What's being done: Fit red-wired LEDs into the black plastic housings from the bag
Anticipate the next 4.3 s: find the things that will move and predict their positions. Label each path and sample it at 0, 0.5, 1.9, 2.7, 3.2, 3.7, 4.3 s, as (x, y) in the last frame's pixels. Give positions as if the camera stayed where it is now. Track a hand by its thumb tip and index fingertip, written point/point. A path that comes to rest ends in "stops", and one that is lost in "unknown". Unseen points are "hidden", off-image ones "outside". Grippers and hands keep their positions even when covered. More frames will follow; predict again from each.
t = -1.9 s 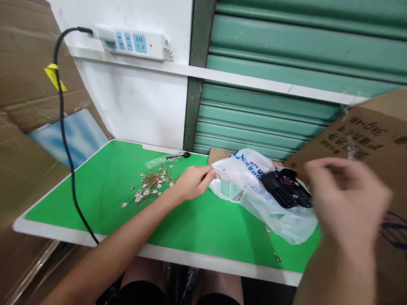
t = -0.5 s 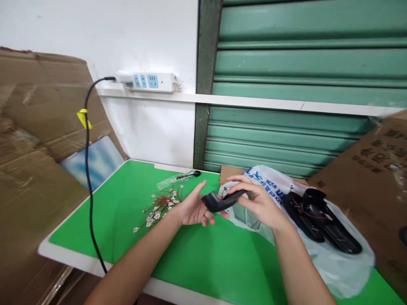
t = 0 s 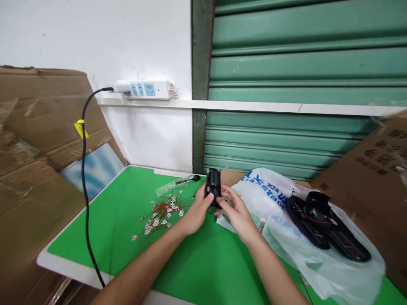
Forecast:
black plastic housing with red wires: (213, 186) (216, 220) (216, 215) (212, 207) stops
left hand: (213, 193)/(210, 182) (213, 196)/(224, 220) (218, 211)/(224, 201) (211, 203)/(219, 193) (214, 204)/(220, 193) stops
right hand: (216, 198)/(218, 187) (229, 208)/(223, 202) (224, 195)/(225, 195) (220, 205)/(216, 192) (222, 205)/(219, 192) (221, 204)/(219, 196) (220, 204)/(220, 197)

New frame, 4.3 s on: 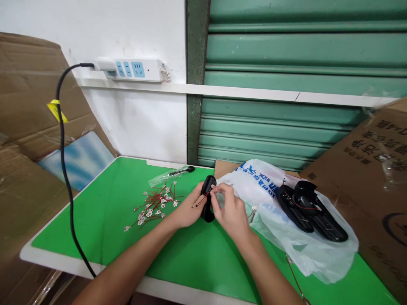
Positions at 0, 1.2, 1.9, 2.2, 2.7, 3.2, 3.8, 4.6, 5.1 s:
left hand: (209, 193)/(214, 184) (209, 194)/(213, 185) (206, 195)/(212, 186) (205, 194)/(211, 186) (205, 190)/(211, 181) (208, 195)/(215, 183) (207, 196)/(216, 190) (209, 200)/(214, 196) (207, 199)/(213, 193)
right hand: (215, 193)/(215, 187) (214, 195)/(213, 192) (212, 195)/(206, 193) (211, 195)/(204, 193) (211, 192)/(208, 190) (214, 195)/(210, 197) (215, 197)/(215, 175) (213, 201)/(212, 179) (211, 200)/(212, 180)

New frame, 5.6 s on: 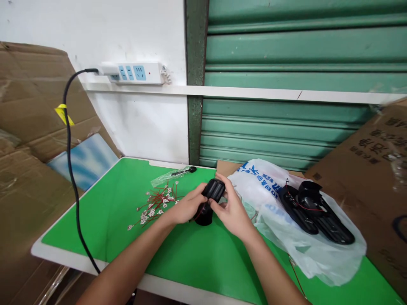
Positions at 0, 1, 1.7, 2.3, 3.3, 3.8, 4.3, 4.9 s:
black plastic housing with red wires: (209, 201) (165, 166) (165, 167) (176, 171) (196, 192) stops
left hand: (208, 197)/(215, 193) (163, 162)/(176, 157) (152, 157)/(172, 157) (169, 163)/(185, 162) (194, 172)/(209, 183) (192, 175)/(208, 180) stops
right hand: (212, 200)/(215, 176) (203, 199)/(200, 197) (160, 207)/(158, 198) (206, 182)/(206, 175) (206, 184)/(204, 182) stops

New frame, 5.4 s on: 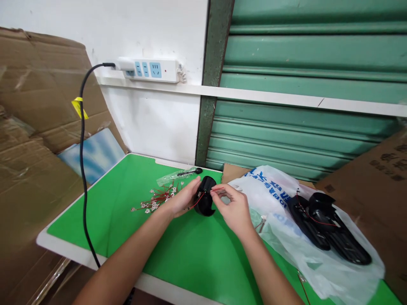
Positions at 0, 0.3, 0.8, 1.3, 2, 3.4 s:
left hand: (204, 176)/(218, 182) (201, 177)/(216, 181) (202, 175)/(216, 180) (203, 175)/(218, 182) (207, 193)/(209, 184) (209, 198)/(213, 184)
right hand: (213, 192)/(211, 191) (213, 192)/(211, 190) (213, 192)/(211, 191) (213, 193)/(210, 191) (211, 197)/(207, 197) (211, 200)/(211, 176)

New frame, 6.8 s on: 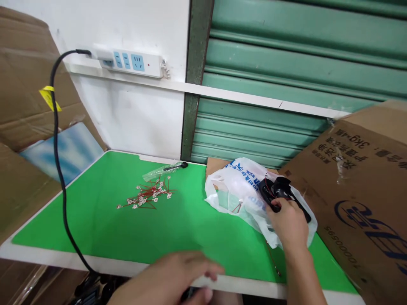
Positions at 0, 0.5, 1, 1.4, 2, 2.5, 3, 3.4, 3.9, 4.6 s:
black plastic housing with red wires: (270, 195) (265, 191) (234, 180) (195, 178) (201, 175) (192, 169) (201, 186) (203, 186) (203, 187) (200, 185)
left hand: (210, 272)/(227, 260) (208, 192)/(213, 193) (200, 175)/(214, 190) (191, 174)/(196, 164) (193, 165)/(191, 164) (193, 165)/(195, 165) (194, 169)/(208, 183) (205, 178)/(204, 179) (205, 185)/(204, 184) (199, 183)/(202, 171)
right hand: (270, 205)/(271, 203) (268, 200)/(272, 196) (247, 193)/(251, 186) (212, 169)/(211, 165) (214, 172)/(211, 174) (213, 174)/(208, 172) (217, 173)/(213, 172) (212, 175)/(215, 178) (211, 177)/(212, 175) (206, 184)/(208, 171)

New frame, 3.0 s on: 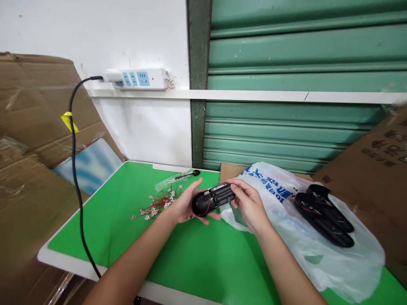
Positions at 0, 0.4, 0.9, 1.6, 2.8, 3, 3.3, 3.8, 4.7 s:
left hand: (204, 179)/(220, 195) (215, 190)/(216, 190) (217, 197)/(216, 196) (210, 194)/(213, 180) (211, 196)/(216, 180) (211, 196)/(215, 180) (211, 196)/(215, 181) (213, 199)/(217, 180) (216, 196)/(220, 184)
right hand: (230, 184)/(225, 182) (224, 186)/(228, 189) (223, 189)/(224, 185) (218, 196)/(219, 181) (220, 196)/(222, 193) (220, 196)/(221, 195) (220, 196)/(222, 195) (221, 198)/(218, 201) (222, 195)/(221, 176)

